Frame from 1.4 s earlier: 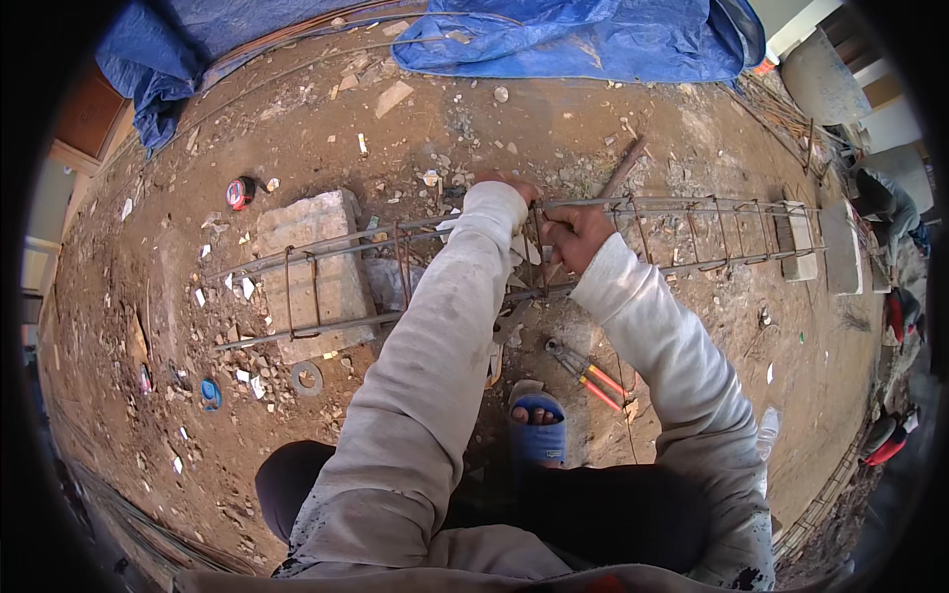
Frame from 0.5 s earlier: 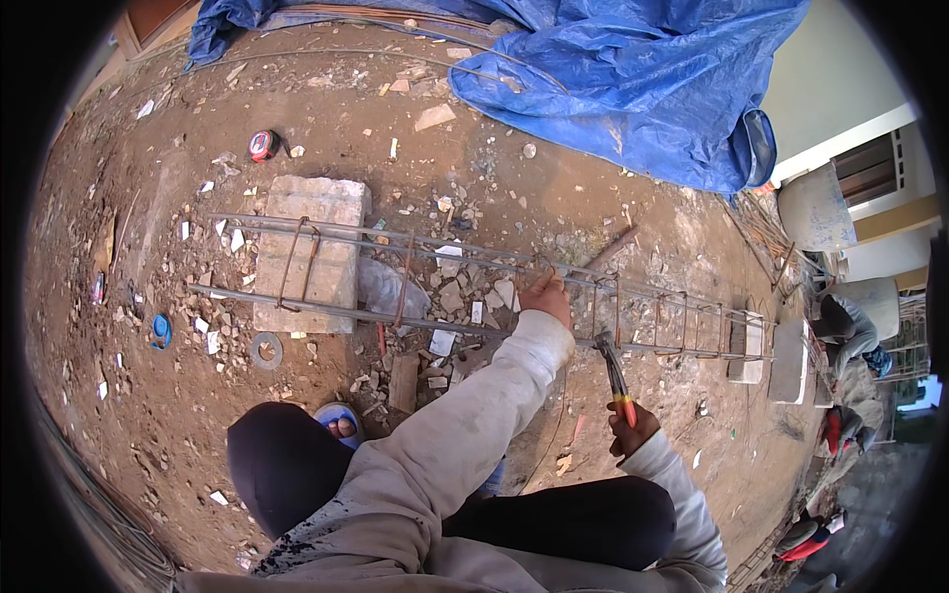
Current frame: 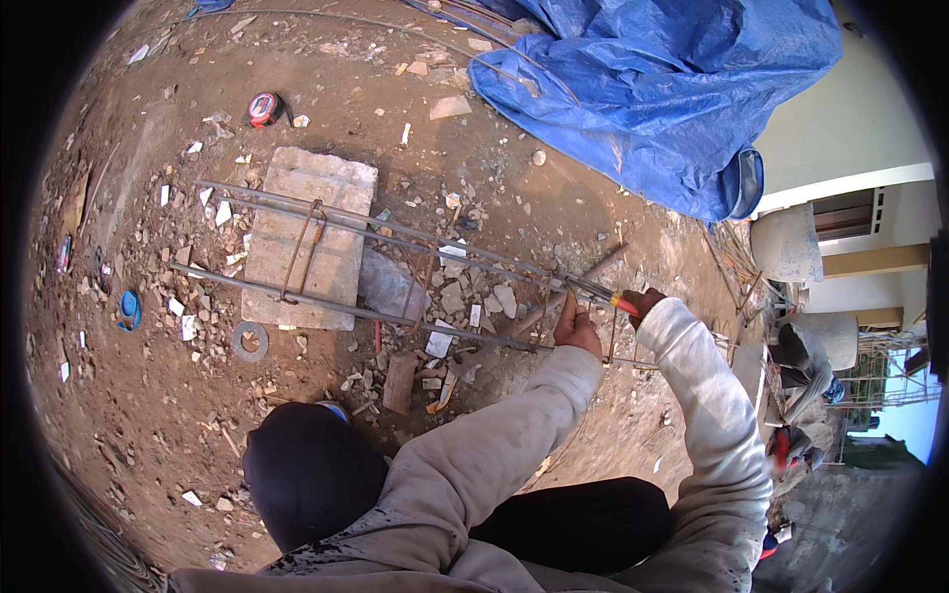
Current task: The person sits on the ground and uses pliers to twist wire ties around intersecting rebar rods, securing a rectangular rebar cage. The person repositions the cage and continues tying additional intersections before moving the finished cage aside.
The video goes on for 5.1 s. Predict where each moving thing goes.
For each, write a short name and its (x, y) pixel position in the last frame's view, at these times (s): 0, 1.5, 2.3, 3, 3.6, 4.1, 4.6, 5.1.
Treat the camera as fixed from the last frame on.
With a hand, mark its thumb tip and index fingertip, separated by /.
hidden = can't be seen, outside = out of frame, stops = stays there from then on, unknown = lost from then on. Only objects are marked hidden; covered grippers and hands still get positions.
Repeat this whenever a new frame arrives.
red-handled pliers: (605, 296) (587, 317) (595, 326) stops
thin tie wire: hidden hidden (575, 308) (569, 310) (569, 279) (407, 331) (406, 319) (388, 330)
left hand: (582, 308)/(572, 288) (604, 323)/(595, 335) (579, 329)/(569, 312) (561, 335)/(560, 317) (438, 416)/(438, 390) (407, 309)/(394, 304) (419, 314)/(413, 299) (382, 346)/(375, 344)
right hand: (628, 310)/(624, 296) (595, 370)/(593, 365) (599, 349)/(605, 340) (578, 309)/(563, 294) (580, 294)/(568, 260) (415, 344)/(408, 336) (409, 325)/(399, 308) (415, 334)/(411, 324)

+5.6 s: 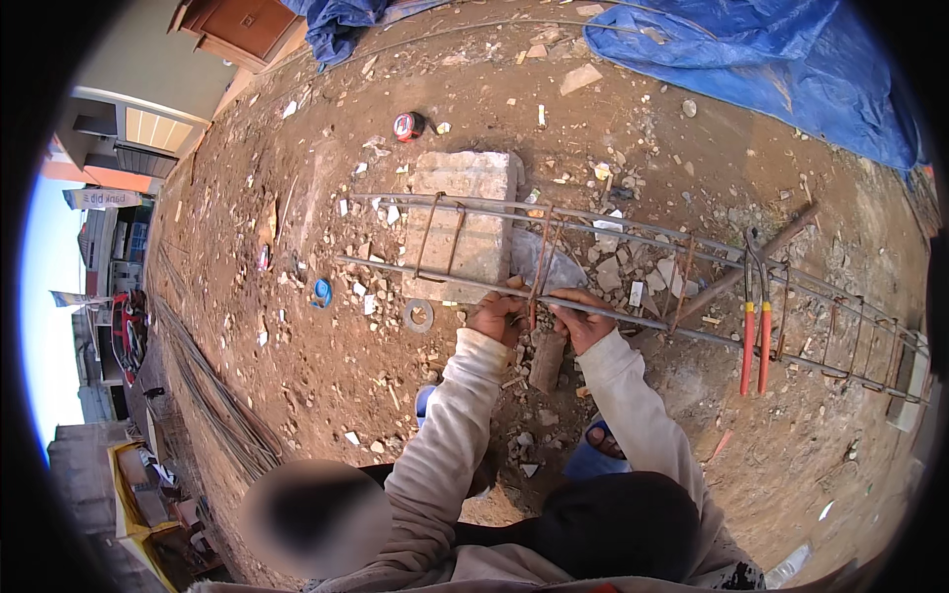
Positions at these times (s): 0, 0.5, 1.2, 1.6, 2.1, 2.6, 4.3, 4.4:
red-handled pliers: (756, 308) (756, 308) (756, 308) (756, 308) (756, 308) (756, 308) (570, 381) (571, 383)
thin tie wire: (534, 302) (529, 295) (531, 294) (534, 302) (534, 314) (546, 278) (550, 314) (552, 315)
left hand: (513, 297)/(517, 282) (510, 280)/(498, 276) (529, 282)/(519, 286) (530, 274)/(526, 274) (524, 315)/(535, 302) (549, 313)/(527, 266) (538, 335)/(549, 320) (539, 336)/(550, 321)
right hand: (553, 304)/(551, 296) (558, 305)/(554, 295) (541, 309)/(539, 299) (538, 325)/(532, 315) (535, 341)/(529, 326) (560, 273)/(567, 274) (571, 407)/(569, 405) (575, 403)/(574, 405)

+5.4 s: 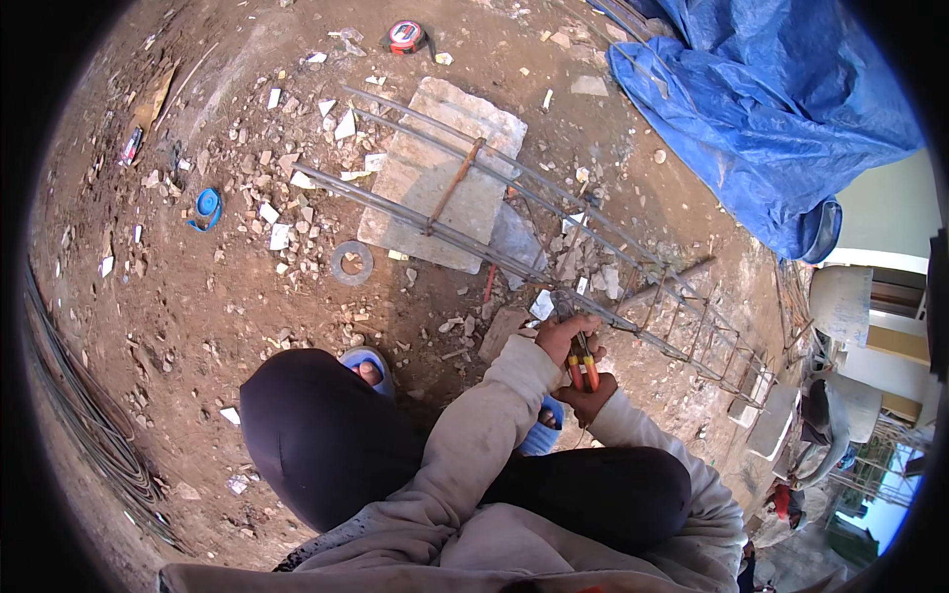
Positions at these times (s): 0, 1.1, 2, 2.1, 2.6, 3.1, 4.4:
red-handled pliers: (580, 357) (583, 372) (679, 313) stops
thin tie wire: hidden (492, 264) (663, 294) (666, 287) (614, 223) (575, 223) (540, 199)
left hand: (592, 317)/(589, 328) (494, 268)/(486, 261) (691, 270)/(681, 263) (697, 257)/(686, 252) (626, 157)/(607, 153) (599, 173)/(583, 203) (546, 189)/(536, 183)
right hand: (558, 392)/(573, 399) (580, 401)/(564, 387) (651, 349)/(630, 325) (653, 337)/(633, 315) (613, 318)/(601, 298) (564, 261)/(561, 242) (535, 232)/(540, 214)

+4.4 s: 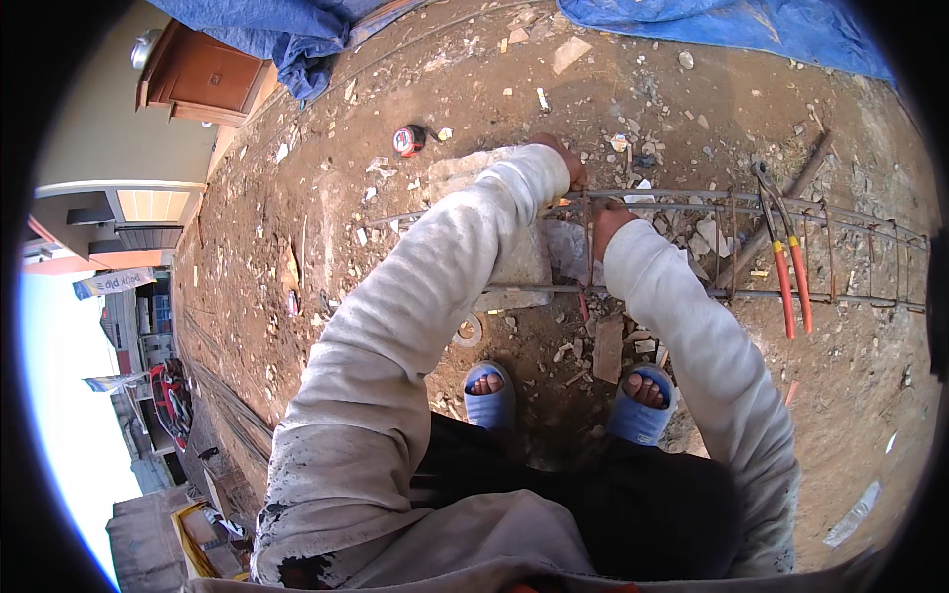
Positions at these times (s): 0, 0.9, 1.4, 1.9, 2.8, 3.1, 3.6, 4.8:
red-handled pliers: (783, 246) (783, 246) (783, 246) (781, 235) (698, 206) (703, 214) (708, 210) (735, 287)
thin tie wire: (584, 199) (594, 169) (609, 189) (636, 212) hidden hidden hidden (584, 195)
left hand: (578, 187)/(566, 189) (602, 196)/(579, 175) (605, 181)/(584, 176) (621, 205)/(627, 197) (688, 209)/(693, 208) (704, 190)/(729, 233) (719, 192)/(738, 227) (586, 176)/(600, 179)
right hand: (602, 231)/(603, 209) (603, 167)/(610, 160) (680, 223)/(696, 220) (780, 278)/(786, 266) (727, 241)/(734, 227) (750, 266)/(762, 249) (757, 296)/(758, 245) (731, 337)/(732, 324)

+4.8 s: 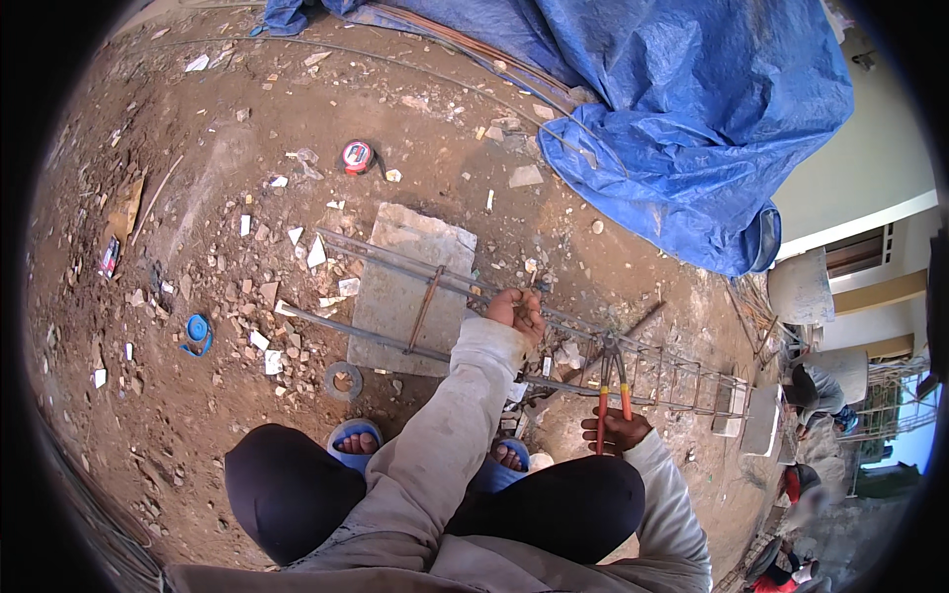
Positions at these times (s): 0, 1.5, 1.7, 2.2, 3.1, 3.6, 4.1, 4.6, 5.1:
red-handled pliers: (614, 388) (603, 300) (595, 300) (580, 263) (590, 328) (591, 310) (587, 346) (592, 327) (589, 339)
thin tie wire: (529, 304) (538, 319) (541, 323) (535, 321) (538, 322) (536, 319) (533, 317) stops
left hand: (539, 292)/(548, 298) (534, 321)/(529, 322) (534, 320)/(536, 329) (536, 327)/(537, 328) (539, 327)/(542, 325) (536, 324)/(540, 322) (521, 313)/(531, 327) (522, 310)/(534, 324) (530, 310)/(524, 324)
right hand: (606, 418)/(597, 411) (633, 314)/(615, 288) (633, 310)/(609, 285) (598, 265)/(602, 250) (594, 352)/(609, 369) (618, 333)/(628, 325) (604, 374)/(614, 345) (615, 346)/(618, 330) (599, 363)/(597, 351)

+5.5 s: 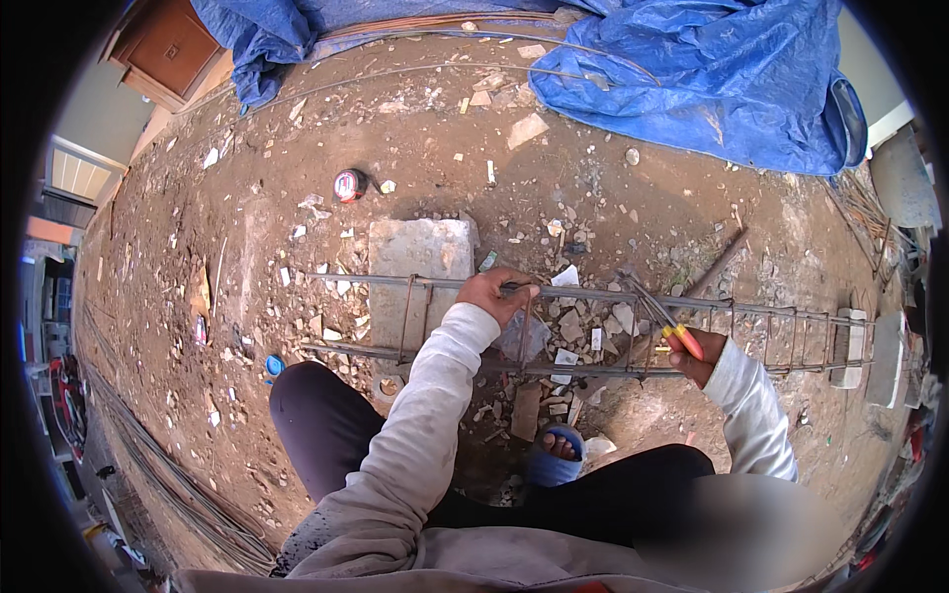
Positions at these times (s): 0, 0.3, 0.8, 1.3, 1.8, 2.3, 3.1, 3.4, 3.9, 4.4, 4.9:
red-handled pliers: (663, 320) (653, 345) (654, 369) (627, 380) (605, 379) (601, 381) (522, 385) (618, 392) (602, 399) (620, 330) (618, 368)
thin tie wire: (534, 285) (529, 273) (524, 264) hidden hidden hidden hidden hidden hidden hidden hidden
left hand: (533, 291)/(522, 280) (531, 277)/(515, 281) (530, 282)/(514, 268) (543, 286)/(517, 258) (542, 342)/(532, 338) (554, 350)/(544, 344) (560, 325)/(548, 326) (565, 341)/(551, 335) (567, 337)/(557, 329) (568, 329)/(558, 333) (568, 325)/(560, 330)
right hand: (672, 362)/(672, 351) (653, 383)/(657, 380) (650, 409)/(653, 405) (642, 411)/(642, 379) (631, 400)/(625, 353) (629, 413)/(634, 354) (572, 440)/(589, 424) (633, 403)/(652, 396) (613, 449)/(626, 406) (644, 325)/(638, 298) (651, 375)/(641, 330)

